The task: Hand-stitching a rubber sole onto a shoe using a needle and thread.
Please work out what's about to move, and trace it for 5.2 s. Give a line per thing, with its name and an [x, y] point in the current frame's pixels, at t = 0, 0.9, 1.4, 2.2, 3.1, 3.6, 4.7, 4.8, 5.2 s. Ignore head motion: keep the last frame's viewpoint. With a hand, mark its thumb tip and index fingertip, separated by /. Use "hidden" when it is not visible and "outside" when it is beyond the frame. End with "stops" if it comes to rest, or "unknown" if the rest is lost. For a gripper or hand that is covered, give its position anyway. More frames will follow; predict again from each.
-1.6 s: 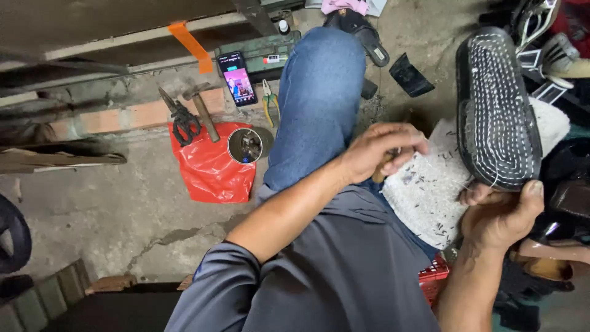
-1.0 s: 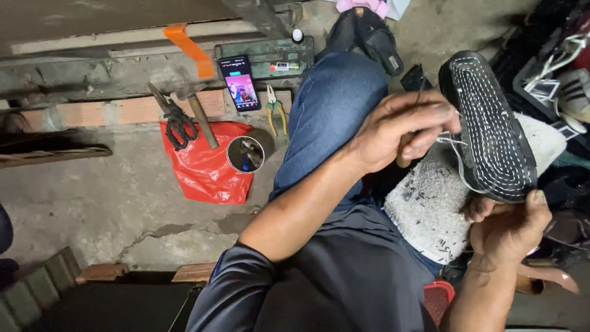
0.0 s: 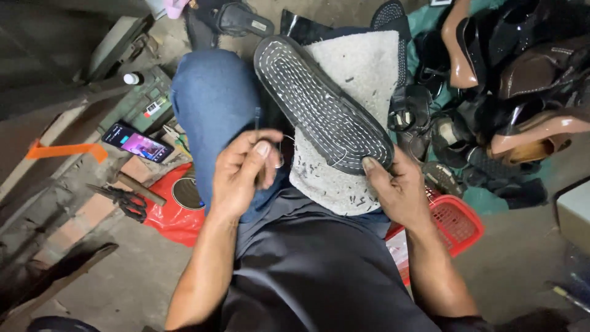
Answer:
black sandal with white-stitched rubber sole: [323, 106] [329, 97] [337, 96] [335, 90] [319, 102] [318, 103] [318, 110] stops
wooden-handled stitching awl: [256, 138] hidden hidden hidden [314, 170] [316, 161] [312, 165] [313, 164] [302, 166]
white stitching thread: [293, 143] [251, 139] stops
left hand: [262, 142]/[280, 134] [182, 165]/[146, 133] [180, 97]/[133, 69] [228, 114]/[193, 90] [309, 186]/[333, 167] [332, 168]/[328, 162] [330, 169]/[330, 168] [332, 167]/[332, 165] [320, 180]/[316, 153]
right hand: [369, 166]/[367, 168] [372, 151]/[380, 166] [380, 150]/[385, 164] [380, 143]/[378, 143] [361, 167]/[360, 170] [349, 187]/[359, 188] [359, 186]/[358, 180] [363, 182]/[369, 187] [349, 179]/[351, 185]

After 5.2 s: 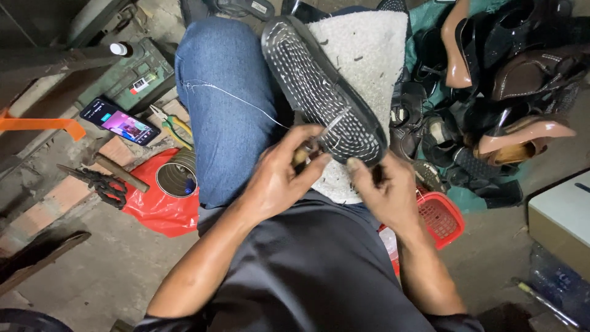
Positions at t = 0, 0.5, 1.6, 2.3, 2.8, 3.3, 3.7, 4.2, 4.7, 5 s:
black sandal with white-stitched rubber sole: [324, 90] [322, 91] [313, 103] [286, 107] [274, 110] [276, 112] [274, 109] [280, 108] [277, 107] [301, 105]
wooden-handled stitching awl: [309, 148] [314, 160] [294, 158] [268, 155] hidden hidden hidden [227, 179] [258, 173] [279, 196]
white stitching thread: [253, 106] [253, 106] [253, 106] [237, 101] [220, 106] [232, 102] [228, 104] [237, 108] [232, 108] [227, 110]
left hand: [327, 163]/[325, 135] [310, 173]/[327, 160] [288, 172]/[309, 151] [265, 170]/[280, 153] [274, 161]/[271, 166] [276, 161]/[274, 165] [286, 175]/[270, 172] [258, 181]/[229, 187] [273, 171]/[275, 149] [289, 191]/[278, 206]
right hand: [353, 165]/[354, 172] [364, 156]/[362, 161] [336, 169]/[360, 174] [392, 127]/[390, 139] [325, 170]/[321, 162] [325, 150]/[323, 140] [327, 168]/[324, 136] [326, 180]/[309, 182] [280, 188]/[306, 137] [319, 176]/[332, 167]

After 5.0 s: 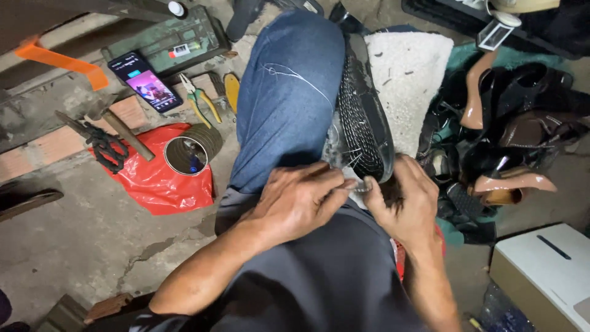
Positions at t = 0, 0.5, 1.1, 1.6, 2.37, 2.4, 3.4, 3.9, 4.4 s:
wooden-handled stitching awl: [337, 186] [345, 165] [345, 181] [345, 194] [350, 198] [350, 198] [351, 195] [337, 165] [349, 169]
white stitching thread: [318, 92] [319, 99] [299, 141] [286, 152] [286, 145] [285, 145] [283, 144] [278, 142] [278, 142]
left hand: [351, 183]/[332, 196] [359, 165]/[354, 162] [243, 134]/[232, 141] [342, 193]/[361, 173] [348, 197]/[361, 168] [348, 197]/[361, 168] [350, 193]/[366, 166] [317, 184]/[345, 157] [338, 188]/[367, 163]
right hand: [367, 177]/[379, 171] [379, 176]/[389, 186] [381, 177]/[392, 183] [436, 160]/[436, 160] [421, 183]/[418, 196] [432, 187]/[428, 205] [379, 187]/[380, 180] [397, 176]/[404, 194] [396, 174]/[398, 188]

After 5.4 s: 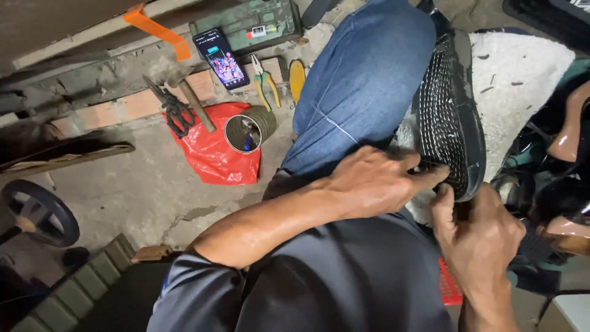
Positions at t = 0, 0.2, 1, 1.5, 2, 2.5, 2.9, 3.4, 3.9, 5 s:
black sandal with white-stitched rubber sole: [450, 113] [446, 117] [434, 117] [431, 117] [434, 118] [429, 119] [452, 113] stops
wooden-handled stitching awl: [412, 170] [405, 165] [367, 160] [373, 164] [379, 168] [348, 169] [387, 164] [395, 173] [398, 178] [409, 180]
white stitching thread: [339, 127] [339, 127] [337, 127] [336, 125] [334, 126] [349, 144] [335, 134] stops
left hand: [414, 188]/[447, 168] [400, 181]/[439, 164] [383, 178]/[392, 177] [405, 190]/[390, 180] [405, 194]/[375, 151] [383, 203]/[347, 179] [417, 200]/[390, 168] [400, 181]/[405, 172] [412, 181]/[429, 155] [435, 175]/[407, 183]
right hand: [449, 188]/[469, 207] [441, 203]/[456, 206] [466, 209]/[459, 206] [439, 196]/[446, 173] [447, 202]/[464, 170] [456, 227]/[443, 222] [447, 186]/[495, 163] [465, 188]/[454, 191] [465, 187]/[455, 191] [454, 190]/[455, 194]

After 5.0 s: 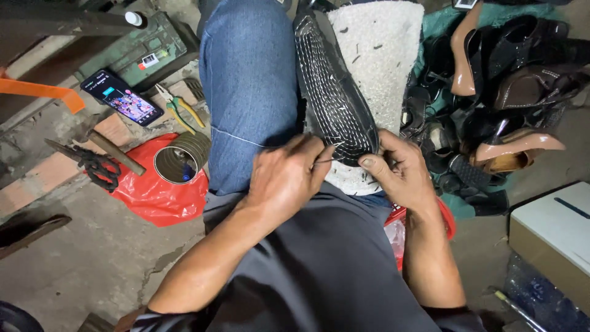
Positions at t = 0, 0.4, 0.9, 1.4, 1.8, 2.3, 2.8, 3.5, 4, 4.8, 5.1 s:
wooden-handled stitching awl: [317, 161] [322, 157] [326, 159] [274, 163] [296, 173] [319, 184] [324, 188] [329, 183] [329, 178] [314, 162] [316, 165]
white stitching thread: [251, 142] [245, 140] [245, 140] [304, 141] [278, 132] [261, 146] [261, 144] [261, 139] [262, 140] [255, 138] [255, 138]
left hand: [336, 149]/[317, 165] [327, 144]/[340, 141] [326, 141]/[337, 127] [280, 168]/[288, 150] [221, 147]/[231, 138] [317, 184]/[335, 163] [325, 188]/[339, 153] [324, 185]/[338, 153] [329, 179]/[342, 153] [307, 175]/[330, 145] [306, 187]/[336, 156]
right hand: [362, 156]/[367, 160] [361, 159]/[368, 161] [361, 159]/[371, 162] [364, 160]/[383, 164] [357, 162]/[383, 164] [375, 170]/[375, 154] [401, 136]/[411, 116] [374, 161]/[373, 135] [364, 166]/[386, 186] [382, 156]/[387, 180] [380, 155]/[390, 179]

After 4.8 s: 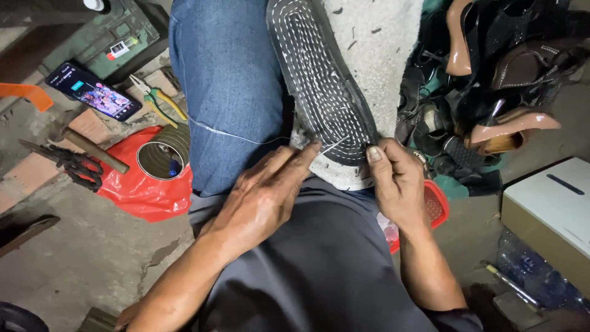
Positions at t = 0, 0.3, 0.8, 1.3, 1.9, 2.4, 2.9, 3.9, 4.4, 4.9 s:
black sandal with white-stitched rubber sole: [322, 78] [320, 79] [320, 80] [326, 76] [321, 81] [311, 83] [305, 88] stops
wooden-handled stitching awl: [302, 159] [305, 161] [303, 162] [296, 150] [293, 144] [276, 151] [260, 158] stops
white stitching thread: [249, 140] [249, 140] [249, 140] [249, 140] [249, 140] [249, 140] [245, 136] [250, 140] [248, 138] [245, 128]
left hand: [295, 175]/[318, 143] [295, 186]/[325, 153] [296, 186]/[326, 152] [297, 165]/[319, 144] [293, 160]/[309, 151] [280, 166]/[291, 164] [121, 115]/[111, 98] [72, 97]/[53, 78] [143, 131]/[136, 116] [194, 121]/[194, 113]
right hand: [374, 150]/[380, 175] [373, 150]/[384, 174] [373, 151]/[382, 175] [342, 154]/[371, 172] [369, 155]/[367, 150] [339, 164]/[336, 157] [373, 140]/[370, 145] [377, 128]/[374, 138] [378, 127]/[372, 138] [374, 126]/[371, 135]

